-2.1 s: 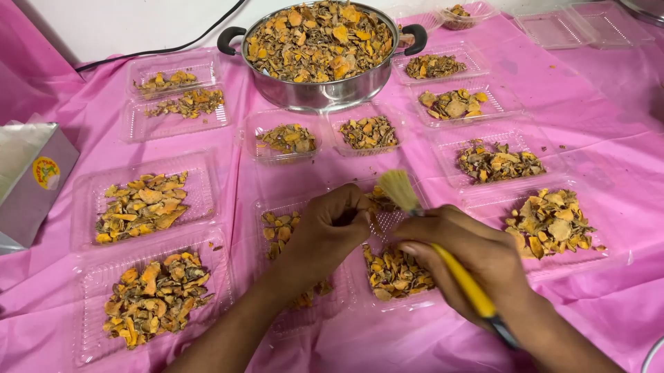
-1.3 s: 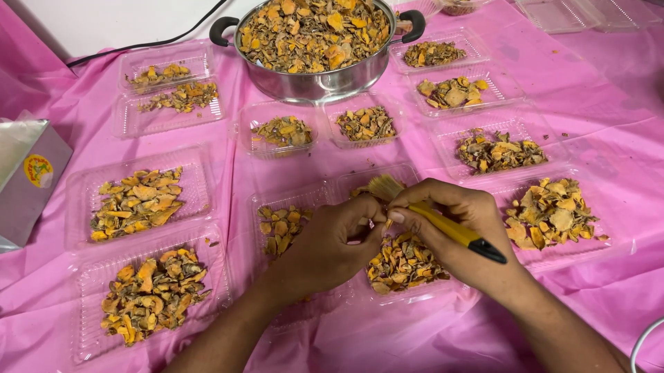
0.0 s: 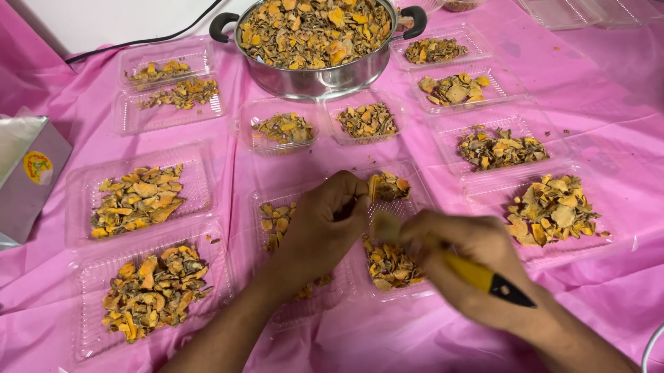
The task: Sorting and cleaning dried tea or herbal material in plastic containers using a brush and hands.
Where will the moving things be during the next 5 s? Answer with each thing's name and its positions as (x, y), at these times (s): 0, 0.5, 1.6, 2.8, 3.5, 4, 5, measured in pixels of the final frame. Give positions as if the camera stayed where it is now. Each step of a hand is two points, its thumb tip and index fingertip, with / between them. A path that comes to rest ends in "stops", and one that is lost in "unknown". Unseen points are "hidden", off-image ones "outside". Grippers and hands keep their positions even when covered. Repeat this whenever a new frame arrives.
yellow-handled brush: (454, 263) (443, 206) (433, 234) (455, 225) (493, 268) (473, 269) (440, 227)
thin dried turmeric slice: (371, 189) (402, 197) hidden hidden hidden hidden hidden
oval dried turmeric slice: hidden hidden hidden (400, 244) (386, 227) (379, 218) (393, 216)
left hand: (365, 205)/(358, 214) (383, 222)/(385, 227) (370, 227)/(361, 236) (388, 243)/(379, 253) (377, 224)/(356, 237) (372, 218)/(370, 231) (388, 228)/(377, 236)
right hand: (421, 245)/(401, 248) (399, 211)/(403, 208) (447, 269)/(412, 272) (427, 223)/(411, 216) (459, 251)/(448, 242) (451, 260)/(431, 260) (401, 218)/(397, 215)

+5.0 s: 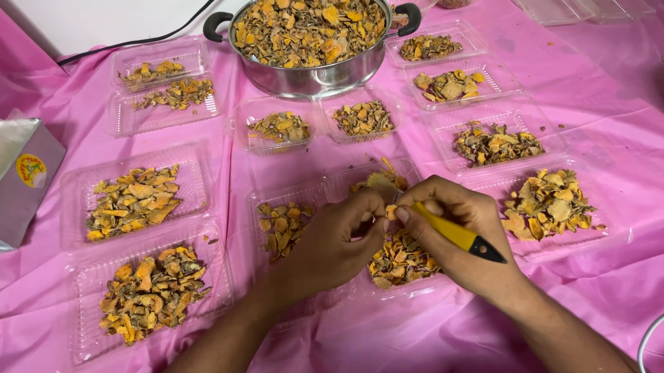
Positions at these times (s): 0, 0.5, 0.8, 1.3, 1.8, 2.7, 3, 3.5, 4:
yellow-handled brush: (438, 222) (474, 248) (447, 258) (421, 207) (437, 203) (440, 221) (443, 214) (447, 220) (410, 232)
oval dried turmeric slice: (391, 212) (372, 190) (359, 184) (384, 195) hidden hidden hidden hidden hidden
left hand: (386, 224)/(375, 233) (362, 208)/(354, 217) (358, 193)/(333, 210) (379, 207)/(376, 224) (364, 196)/(352, 214) (397, 242)/(397, 249) (400, 243)/(397, 249) (387, 225)/(386, 239) (380, 221)/(378, 232)
right hand: (399, 214)/(395, 211) (438, 224)/(433, 207) (421, 236)/(414, 217) (383, 215)/(381, 195) (455, 229)/(387, 208) (409, 259)/(401, 251) (406, 234)/(406, 239) (414, 238)/(400, 235) (402, 262)/(379, 246)

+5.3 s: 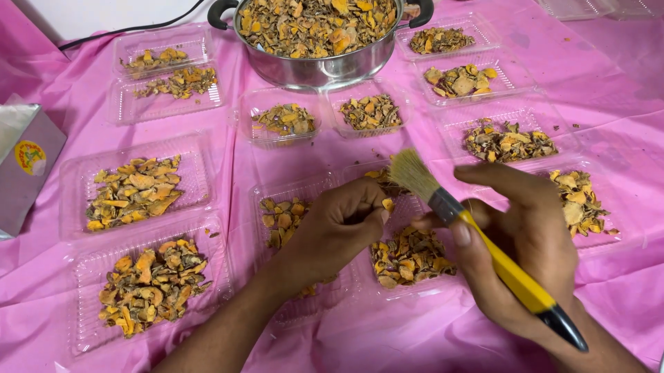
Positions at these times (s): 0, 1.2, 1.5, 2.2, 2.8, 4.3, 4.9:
yellow-handled brush: (482, 247) (469, 245) (442, 226) (452, 267) (476, 214) (470, 222) (455, 227)
left hand: (381, 217)/(364, 228) (383, 207)/(377, 231) (391, 212)/(389, 230) (371, 205)/(370, 216) (370, 210)/(363, 220) (396, 230)/(399, 231) (397, 231)/(388, 237)
right hand: (459, 228)/(477, 177) (438, 223)/(420, 220) (403, 219)/(403, 220) (421, 249)/(413, 233) (438, 195)/(421, 190) (412, 230)/(406, 230) (401, 225)/(404, 225)

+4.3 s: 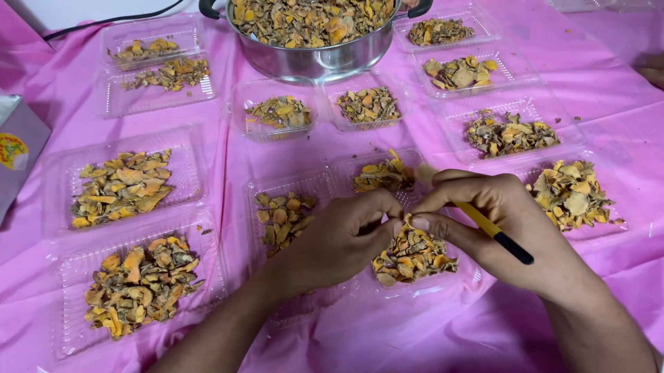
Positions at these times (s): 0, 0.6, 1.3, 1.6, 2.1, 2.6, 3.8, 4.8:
yellow-handled brush: (475, 216) (459, 220) (457, 220) (460, 226) (478, 248) (457, 276) (477, 233) (467, 265)
small dried turmeric slice: (406, 219) (400, 212) (403, 215) (402, 213) (393, 213) hidden (405, 216) (374, 189)
left hand: (396, 225)/(399, 226) (397, 225)/(388, 232) (395, 217)/(392, 226) (395, 216)/(397, 228) (385, 233)/(367, 236) (370, 216)/(357, 221) (387, 207)/(389, 220) (360, 204)/(351, 208)
right hand: (414, 224)/(407, 224) (403, 219)/(405, 219) (401, 225)/(399, 216) (406, 224)/(407, 215) (427, 213)/(419, 203) (411, 246)/(408, 246) (426, 212)/(413, 205) (417, 243)/(411, 239)

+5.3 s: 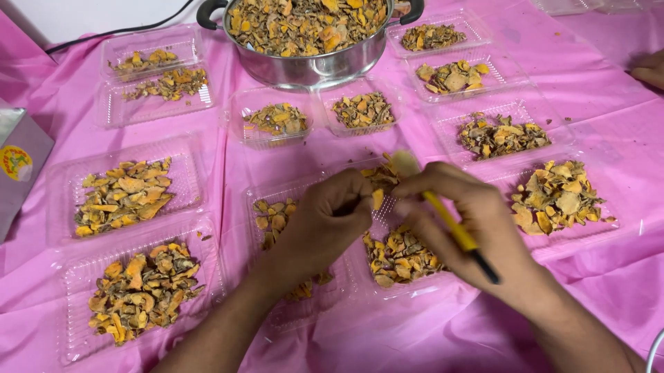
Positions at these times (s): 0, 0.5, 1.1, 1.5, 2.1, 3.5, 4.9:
yellow-handled brush: (446, 218) (437, 185) (451, 207) (434, 216) (455, 216) (468, 258) (472, 210)
orange dried turmeric chip: hidden hidden hidden hidden (400, 224) (366, 205) (383, 204)
left hand: (368, 210)/(361, 219) (364, 207)/(368, 216) (369, 207)/(368, 220) (372, 203)/(379, 215) (393, 232)/(394, 241) (359, 212)/(346, 219) (374, 207)/(375, 221)
right hand: (397, 211)/(391, 197) (406, 178)/(386, 173) (422, 222)/(419, 209) (435, 247)/(390, 235) (411, 225)/(402, 213) (446, 247)/(418, 221) (428, 212)/(416, 207)

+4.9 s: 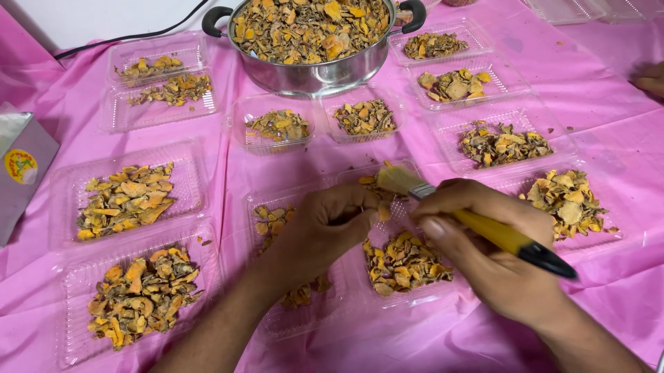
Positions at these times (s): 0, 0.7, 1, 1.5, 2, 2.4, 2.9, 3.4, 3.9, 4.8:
yellow-handled brush: (472, 221) (456, 248) (419, 203) (432, 174) (434, 202) (435, 212) (464, 200) (440, 210) (442, 210) (443, 255)
orange dried turmeric chip: (383, 212) (366, 194) (383, 204) hidden hidden hidden hidden hidden hidden hidden
narrow yellow turmeric slice: hidden hidden hidden hidden hidden hidden (399, 218) (386, 218) (378, 210) (361, 187)
left hand: (374, 215)/(375, 229) (360, 196)/(344, 216) (376, 212)/(375, 230) (361, 195)/(368, 195) (365, 203)/(375, 209) (372, 209)/(376, 222) (390, 234)/(397, 239) (385, 227)/(392, 231) (371, 221)/(362, 231) (358, 198)/(341, 214)
right hand: (428, 222)/(416, 216) (439, 260)/(433, 275) (388, 220)/(384, 212) (400, 183)/(396, 172) (428, 253)/(393, 236) (416, 247)/(405, 245) (408, 227)/(417, 223) (387, 234)/(402, 229) (407, 203)/(394, 226) (426, 240)/(408, 239)

